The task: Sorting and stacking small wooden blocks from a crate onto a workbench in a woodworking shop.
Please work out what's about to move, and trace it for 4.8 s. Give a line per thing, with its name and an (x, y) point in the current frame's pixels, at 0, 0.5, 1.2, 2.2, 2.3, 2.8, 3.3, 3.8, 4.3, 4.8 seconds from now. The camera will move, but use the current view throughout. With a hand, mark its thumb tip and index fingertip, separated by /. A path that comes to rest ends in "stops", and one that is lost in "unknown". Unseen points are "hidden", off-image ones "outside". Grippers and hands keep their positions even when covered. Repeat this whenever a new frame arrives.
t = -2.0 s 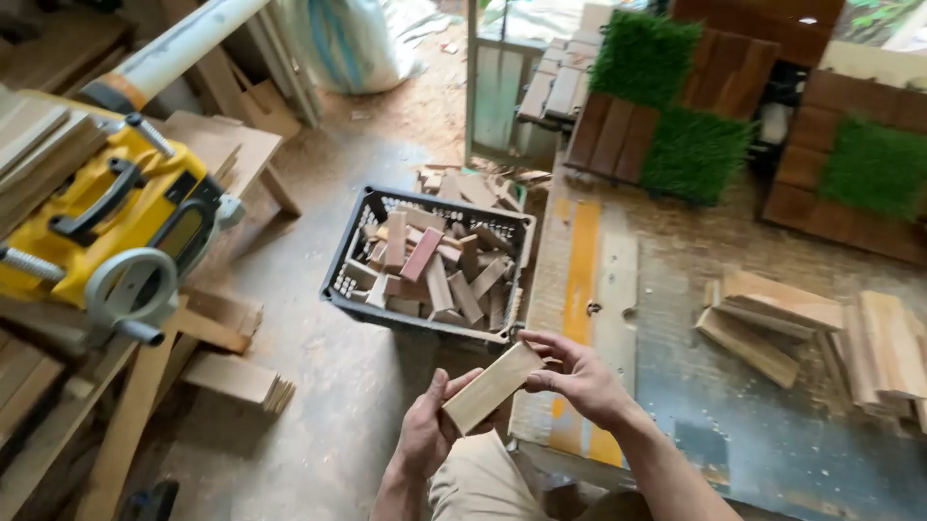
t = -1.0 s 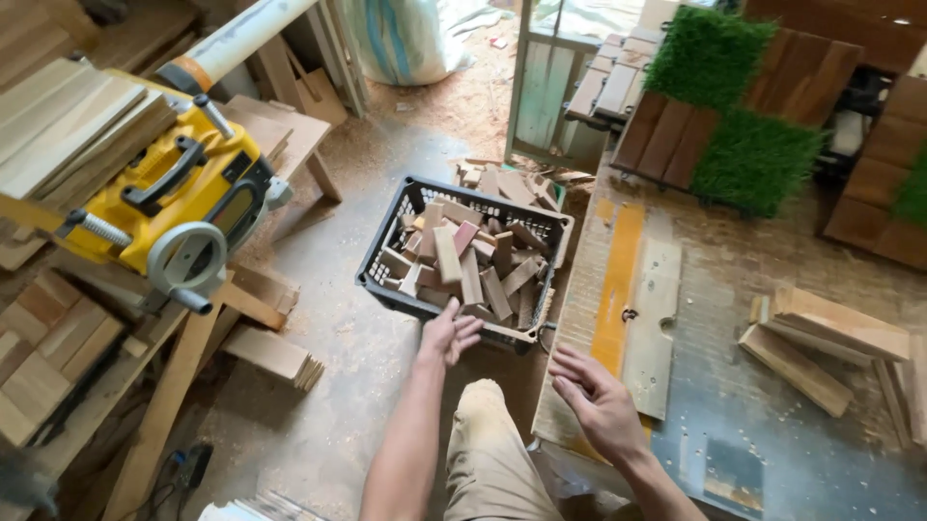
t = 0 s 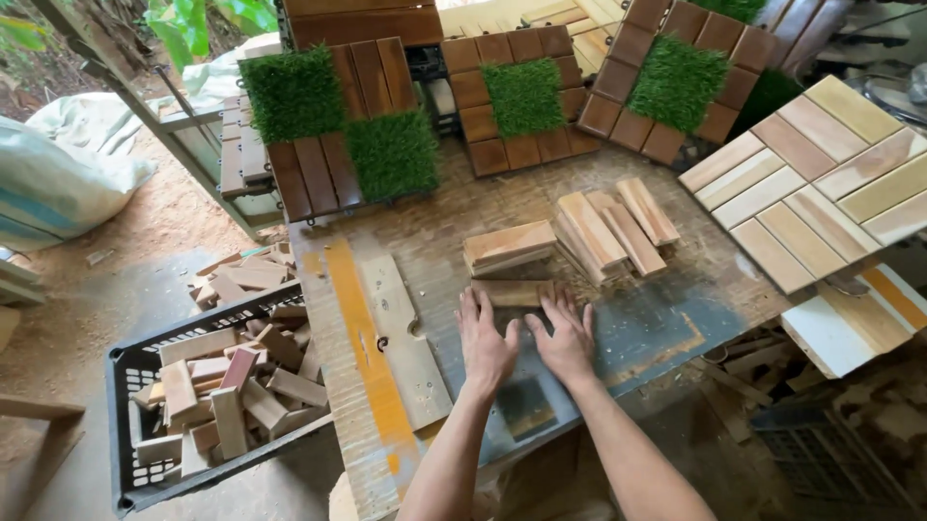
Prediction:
tan wooden block: (511, 292) (373, 378) (357, 412) (342, 360) (341, 359) (339, 351) (336, 326) (337, 331) (349, 465) (360, 445)
left hand: (516, 325)/(482, 294) (370, 425)/(338, 399) (365, 429)/(339, 404) (353, 372)/(334, 355) (353, 371)/(334, 353) (350, 362)/(331, 345) (346, 338)/(327, 321) (349, 343)/(311, 332) (366, 445)/(373, 438) (362, 464)/(331, 434)
right hand: (527, 314)/(540, 291) (415, 399)/(412, 361) (380, 421)/(364, 394) (365, 369)/(361, 346) (364, 367)/(360, 343) (361, 359)/(357, 334) (357, 334)/(352, 312) (355, 323)/(345, 300) (388, 488)/(368, 438) (390, 452)/(378, 420)

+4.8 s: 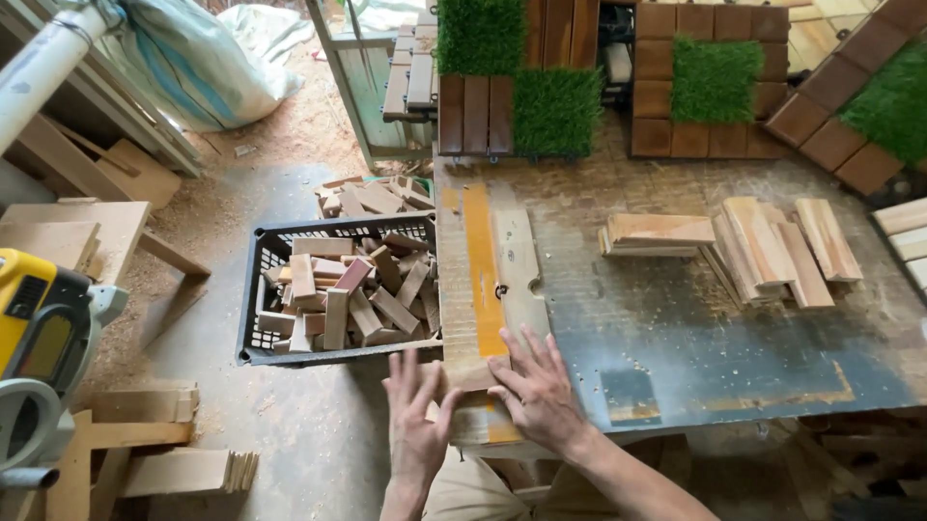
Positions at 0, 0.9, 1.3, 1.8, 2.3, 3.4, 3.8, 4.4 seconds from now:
tan wooden block: (466, 376) (462, 296) (463, 286) (459, 254) (457, 227) (463, 239) (451, 250) (373, 426)
left hand: (461, 394)/(441, 358) (466, 308)/(447, 284) (463, 295)/(445, 274) (458, 262)/(442, 241) (453, 238)/(440, 220) (425, 229)/(414, 225) (412, 250)/(401, 241) (335, 466)/(329, 451)
right hand: (491, 391)/(486, 359) (480, 307)/(479, 285) (478, 296)/(474, 272) (472, 257)/(470, 237) (470, 233)/(466, 211) (498, 213)/(490, 200) (496, 232)/(485, 220) (400, 415)/(378, 380)

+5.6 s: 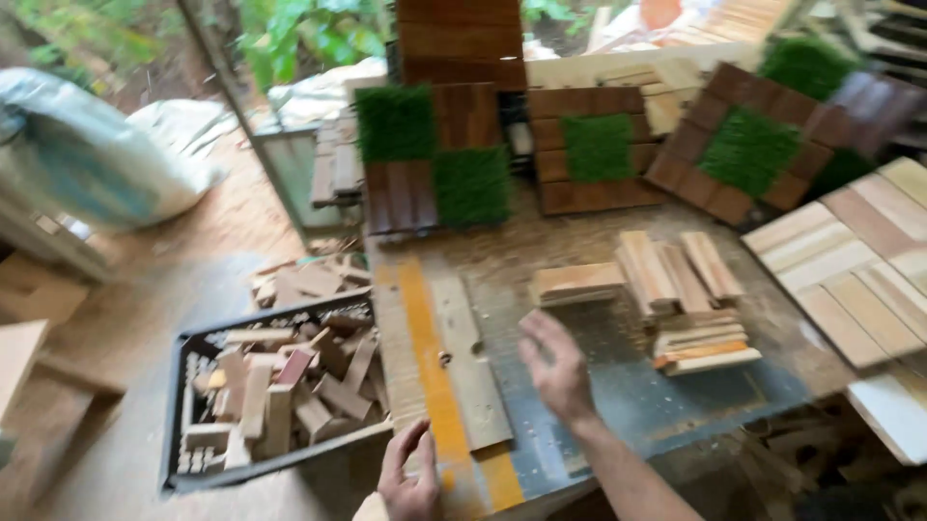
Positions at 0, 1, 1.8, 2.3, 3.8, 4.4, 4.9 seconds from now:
orange-streaked wooden block: (578, 278) (405, 418) (418, 415) (415, 373) (404, 314) (403, 445) (421, 440)
left hand: (425, 436)/(424, 424) (374, 422)/(356, 413) (427, 430)/(403, 399) (421, 386)/(395, 362) (387, 326)/(382, 314) (387, 451)/(341, 435) (430, 460)/(401, 430)
right hand: (525, 344)/(522, 324) (446, 417)/(443, 393) (442, 426)/(431, 394) (428, 384)/(422, 357) (438, 309)/(432, 288) (443, 463)/(416, 433) (441, 455)/(428, 427)

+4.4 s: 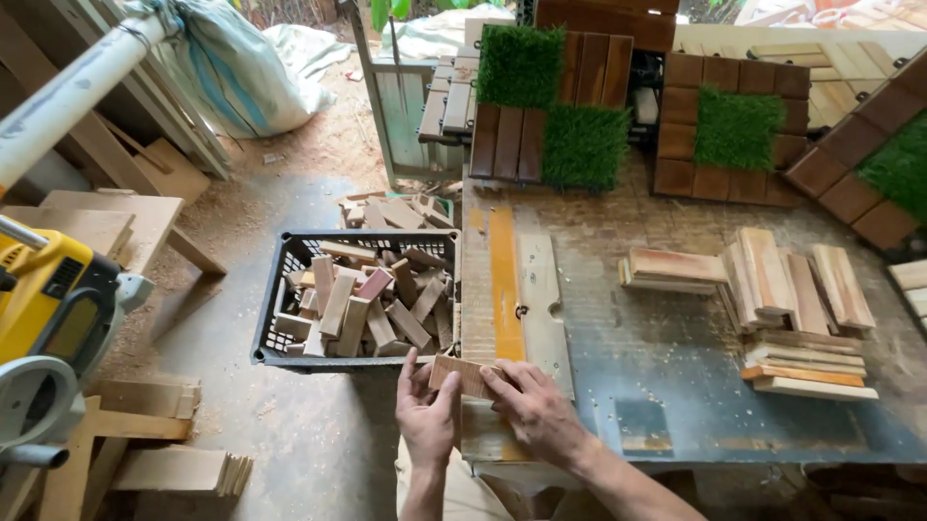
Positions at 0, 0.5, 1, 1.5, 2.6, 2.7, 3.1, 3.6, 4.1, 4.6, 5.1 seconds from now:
orange-streaked wooden block: (466, 376) (482, 378) (484, 335) (483, 314) (480, 249) (478, 254) (478, 327) (440, 399) (418, 410) (331, 322) (323, 285)
left hand: (453, 376)/(414, 350) (488, 397)/(466, 363) (489, 349)/(470, 323) (490, 327)/(470, 301) (483, 264)/(466, 242) (484, 275)/(464, 247) (449, 324)/(456, 360) (371, 404)/(407, 388) (402, 446)/(392, 417) (325, 351)/(319, 344) (491, 337)/(481, 317)
right hand: (502, 401)/(485, 367) (500, 395)/(493, 367) (499, 347)/(495, 329) (499, 326)/(494, 306) (493, 256)/(490, 239) (490, 251)/(490, 239) (516, 316)/(505, 292) (479, 399)/(475, 364) (449, 382)/(442, 363) (436, 404)/(426, 381) (607, 364)/(604, 344)

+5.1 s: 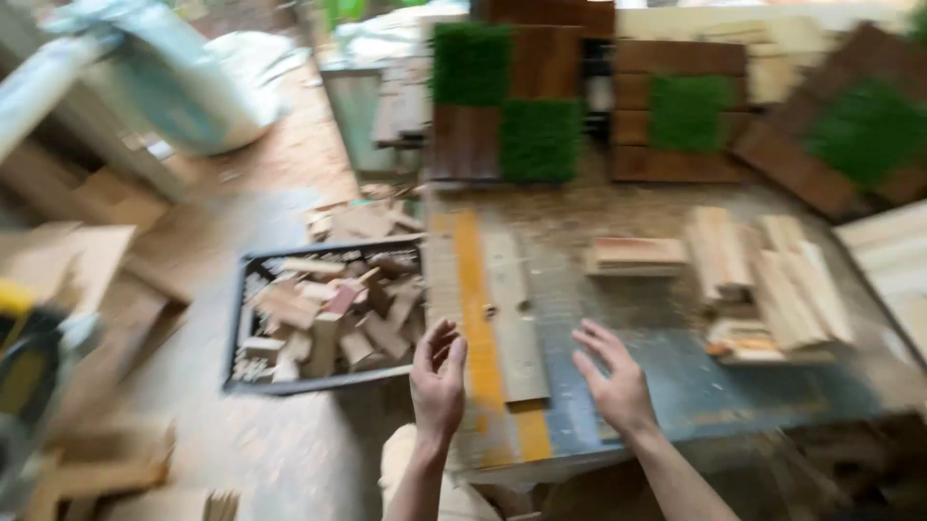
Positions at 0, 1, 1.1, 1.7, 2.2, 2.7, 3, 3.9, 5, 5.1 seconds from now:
pink-streaked wooden block: (637, 250) (488, 349) (455, 368) (442, 380) (453, 347) (453, 318) (452, 307) (452, 267) (464, 366) (464, 355)
left hand: (459, 343)/(449, 323) (465, 379)/(443, 366) (433, 398)/(409, 384) (423, 392)/(396, 371) (455, 360)/(442, 340) (452, 327)/(439, 310) (452, 315)/(437, 297) (431, 285)/(431, 277) (462, 384)/(446, 358) (462, 372)/(447, 347)
right hand: (578, 356)/(573, 337) (531, 363)/(532, 344) (502, 378)/(499, 360) (474, 394)/(471, 360) (466, 360)/(468, 337) (468, 330)/(465, 303) (465, 317)/(465, 291) (464, 287)/(463, 269) (477, 381)/(474, 356) (477, 368)/(474, 346)

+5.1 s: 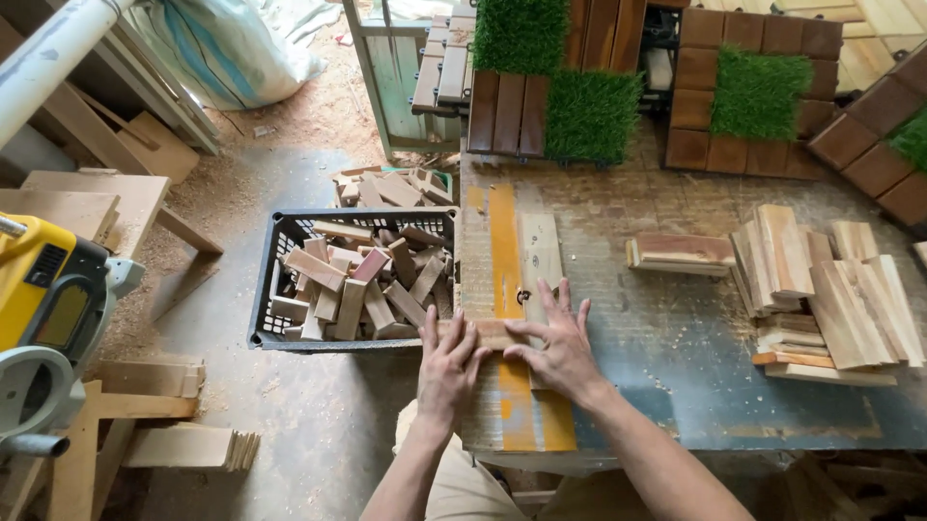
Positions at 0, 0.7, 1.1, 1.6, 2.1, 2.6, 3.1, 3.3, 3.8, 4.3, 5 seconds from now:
pink-streaked wooden block: (490, 333) (488, 296) (488, 277) (487, 230) (482, 287) (449, 375) (394, 297) (351, 256) stops
reddish-brown wooden block: (682, 249) (682, 249) (682, 249) (682, 249) (682, 249) (682, 249) (682, 249) (682, 249) (682, 249) (631, 278) (486, 354)
left hand: (488, 350)/(475, 323) (488, 308)/(474, 285) (486, 285)/(473, 263) (481, 239)/(471, 221) (460, 283)/(467, 303) (350, 389)/(417, 368) (369, 347)/(350, 319) (352, 304)/(348, 321) (621, 296)/(596, 266) (614, 310)/(601, 280) (453, 340)/(441, 324)
right hand: (505, 348)/(503, 326) (501, 309)/(504, 283) (501, 285)/(502, 259) (499, 236)/(498, 214) (513, 280)/(504, 252) (484, 361)/(477, 351) (490, 329)/(482, 305) (505, 338)/(497, 318) (693, 280)/(725, 256) (669, 312)/(682, 289) (495, 374)/(506, 324)

